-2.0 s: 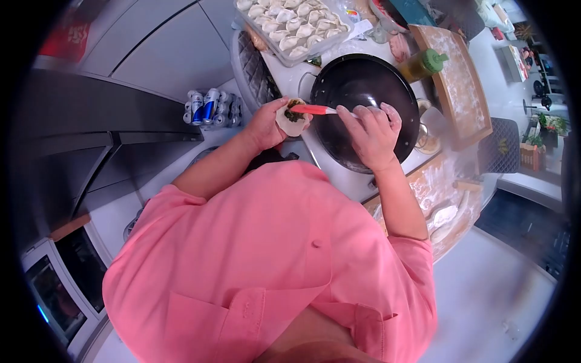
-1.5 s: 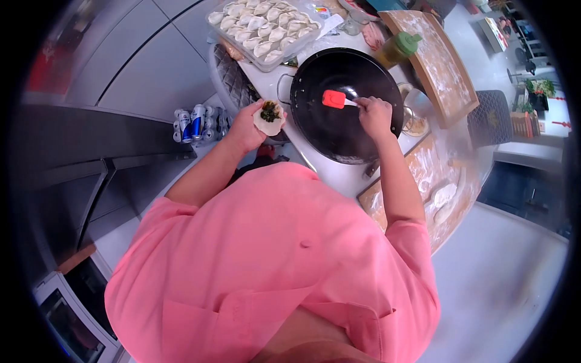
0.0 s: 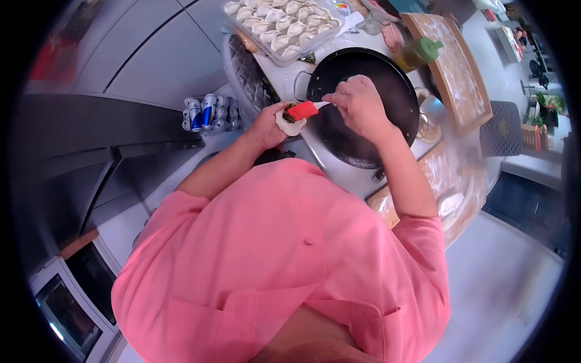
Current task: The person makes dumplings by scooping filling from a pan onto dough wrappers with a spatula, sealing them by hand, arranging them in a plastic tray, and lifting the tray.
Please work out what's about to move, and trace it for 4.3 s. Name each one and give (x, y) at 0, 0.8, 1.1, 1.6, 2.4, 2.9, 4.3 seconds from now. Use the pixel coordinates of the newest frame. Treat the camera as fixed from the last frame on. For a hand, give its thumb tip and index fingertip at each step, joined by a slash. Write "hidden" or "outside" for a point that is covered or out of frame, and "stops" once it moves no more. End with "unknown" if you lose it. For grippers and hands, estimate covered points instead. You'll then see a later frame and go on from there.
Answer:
red spatula with white handle: (306, 110) (314, 114) (324, 102) (340, 87) (328, 92) (313, 105) (352, 143)
dumpling wrapper with green filling: (290, 120) (285, 113) (287, 118) (289, 119) (294, 112) (295, 114) (333, 130)
left hand: (289, 105)/(302, 107) (282, 99)/(296, 98) (282, 104)/(297, 104) (286, 105)/(295, 107) (291, 98)/(303, 101) (298, 105)/(306, 99) (330, 112)/(345, 121)
right hand: (341, 107)/(329, 103) (356, 129)/(344, 116) (363, 121)/(353, 106) (365, 97)/(360, 93) (355, 92)/(347, 89) (343, 99)/(335, 97) (368, 172)/(371, 160)

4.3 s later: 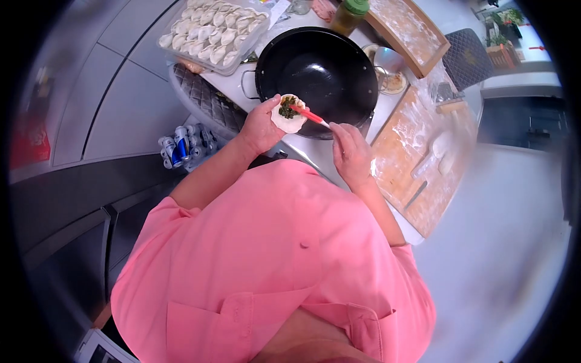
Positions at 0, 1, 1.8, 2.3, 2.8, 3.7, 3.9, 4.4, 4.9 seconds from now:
red spatula with white handle: (310, 116) (348, 92) (330, 92) (314, 109) (307, 114) (278, 131) (285, 130) (313, 123) (311, 103)
dumpling wrapper with green filling: (289, 113) (278, 88) (252, 88) (251, 94) (247, 117) (266, 139) (269, 132) (282, 114) (273, 98)
left hand: (279, 97)/(297, 99) (265, 78)/(284, 76) (238, 79)/(258, 74) (237, 85)/(254, 78) (233, 109)/(249, 103) (252, 131)/(268, 125) (257, 127)/(272, 117) (266, 109)/(287, 98) (255, 95)/(271, 82)
right hand: (337, 138)/(335, 125) (372, 113)/(366, 98) (349, 84)/(344, 85) (328, 90)/(321, 94) (327, 96)/(314, 100) (314, 122)/(304, 118) (331, 130)/(316, 120) (357, 136)/(343, 124) (352, 123)/(340, 107)

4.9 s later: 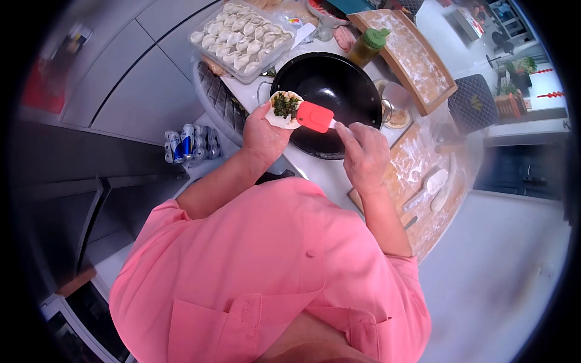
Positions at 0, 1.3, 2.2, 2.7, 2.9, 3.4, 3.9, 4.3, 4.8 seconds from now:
red spatula with white handle: (318, 118) (338, 128) (338, 109) (340, 109) (386, 132) (374, 177) (382, 182) stops
dumpling wrapper with green filling: (285, 109) (268, 84) (288, 96) (288, 111) (286, 113) (304, 126) (351, 127) (347, 126) (333, 116)
left hand: (269, 102)/(286, 94) (256, 77)/(272, 72) (278, 80)/(295, 80) (278, 92)/(294, 91) (277, 94)/(293, 93) (296, 106)/(313, 109) (348, 104)/(364, 111) (342, 103)/(358, 106) (326, 94)/(344, 96)
right hand: (352, 142)/(343, 125) (352, 145)/(352, 135) (342, 133)/(339, 118) (349, 135)/(356, 125) (378, 158)/(390, 151) (372, 200)/(380, 193) (382, 192)/(395, 184) (364, 156)/(380, 131) (355, 139)/(358, 117)

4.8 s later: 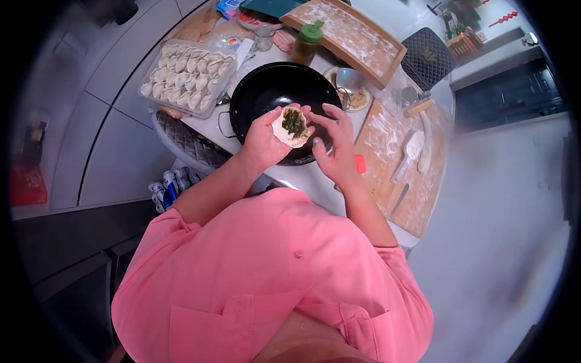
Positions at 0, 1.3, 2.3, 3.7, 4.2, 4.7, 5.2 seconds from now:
dumpling wrapper with green filling: (292, 126) (296, 118) (305, 127) (283, 137) (278, 146) (257, 137) (170, 120)
left hand: (279, 108)/(295, 104) (298, 112)/(311, 110) (294, 113)/(309, 98) (280, 118)/(305, 116) (271, 122)/(302, 118) (250, 123)/(267, 113) (168, 117)/(170, 114)
right hand: (318, 141)/(314, 120) (307, 120)/(309, 116) (294, 139)/(299, 123) (291, 116)/(278, 144) (283, 118)/(269, 142) (258, 116)/(249, 142) (166, 118)/(176, 120)

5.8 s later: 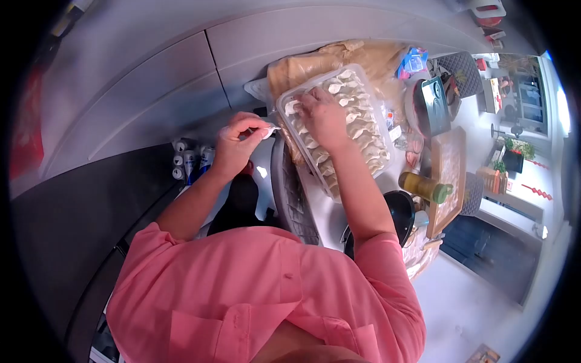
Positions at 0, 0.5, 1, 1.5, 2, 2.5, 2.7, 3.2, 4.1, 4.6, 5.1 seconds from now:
dumpling wrapper with green filling: (267, 132) (303, 117) (300, 132) (296, 114) (308, 112) (310, 110) (311, 111) (310, 110) (321, 97) (328, 104) (326, 104)
folded white dumpling: (304, 100) (299, 100) (303, 100) (325, 104) (325, 104) (325, 104) (325, 104) (325, 104) (331, 102) (340, 104) (336, 102)
left hand: (264, 132)/(266, 127) (296, 115)/(298, 111) (292, 130)/(294, 126) (287, 113)/(288, 109) (301, 113)/(302, 108) (305, 113)/(307, 108) (305, 116)/(308, 110) (305, 118)/(307, 111) (319, 95)/(320, 89) (326, 108)/(324, 101) (319, 106)/(318, 102)
right hand: (302, 107)/(301, 99) (304, 99)/(302, 93) (302, 100)/(303, 94) (318, 130)/(310, 118) (322, 134)/(314, 124) (321, 136)/(316, 126) (321, 136)/(314, 123) (341, 119)/(336, 109) (330, 110)/(328, 104) (344, 108)/(341, 100) (336, 105)/(333, 98)

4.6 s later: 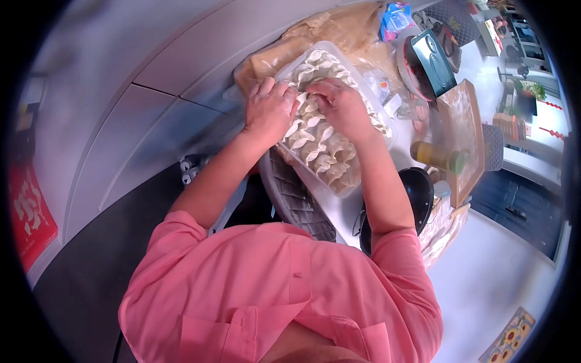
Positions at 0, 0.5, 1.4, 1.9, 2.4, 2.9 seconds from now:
dumpling wrapper with green filling: (299, 98) (296, 98) (299, 97) (299, 101) (295, 99) (317, 85)
clear plastic tray of dumplings: (325, 117) (325, 117) (325, 117) (325, 117) (322, 116) (315, 109)
left hand: (298, 103)/(294, 96) (290, 102)/(288, 99) (297, 104)/(295, 93) (288, 104)/(288, 92) (281, 74)/(279, 68) (273, 64)/(271, 61)
right hand: (319, 97)/(312, 89) (309, 96)/(303, 89) (324, 104)/(323, 98) (355, 121)/(356, 107) (372, 165)/(374, 157) (377, 166)/(370, 158)

